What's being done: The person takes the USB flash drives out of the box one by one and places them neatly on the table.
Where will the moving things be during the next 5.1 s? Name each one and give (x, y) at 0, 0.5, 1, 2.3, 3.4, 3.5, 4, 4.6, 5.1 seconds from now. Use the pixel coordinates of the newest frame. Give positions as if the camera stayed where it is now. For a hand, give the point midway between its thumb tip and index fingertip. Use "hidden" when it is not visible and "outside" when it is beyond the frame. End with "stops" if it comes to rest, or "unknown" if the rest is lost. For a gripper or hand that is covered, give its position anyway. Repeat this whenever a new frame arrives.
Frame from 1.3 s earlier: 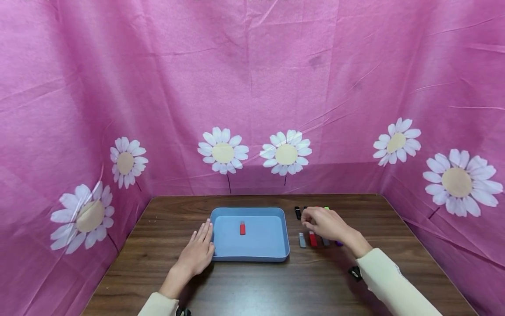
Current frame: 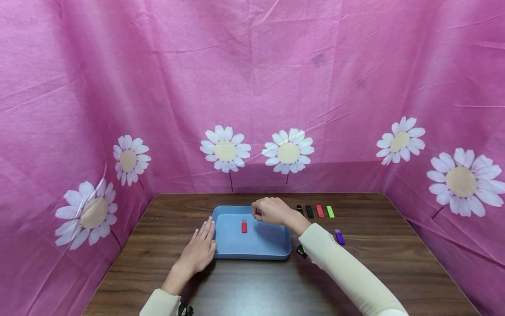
red USB flash drive: (245, 226) (245, 226) (245, 225) (249, 225) (264, 222) (267, 222) (281, 222) (300, 222) (315, 221)
right hand: (259, 219) (250, 221) (245, 228) (251, 228) (266, 226) (270, 225) (285, 226) (304, 224) (319, 223)

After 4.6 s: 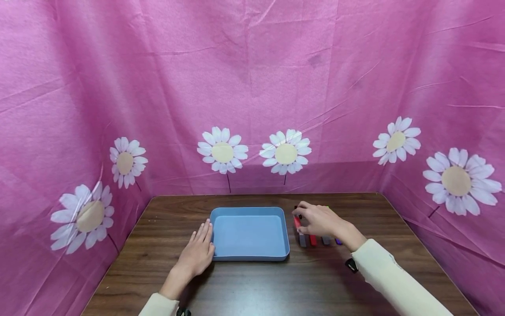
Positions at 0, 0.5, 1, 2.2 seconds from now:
red USB flash drive: (297, 223) (312, 222) (327, 223) (353, 232)
right hand: (302, 224) (316, 224) (331, 225) (359, 235)

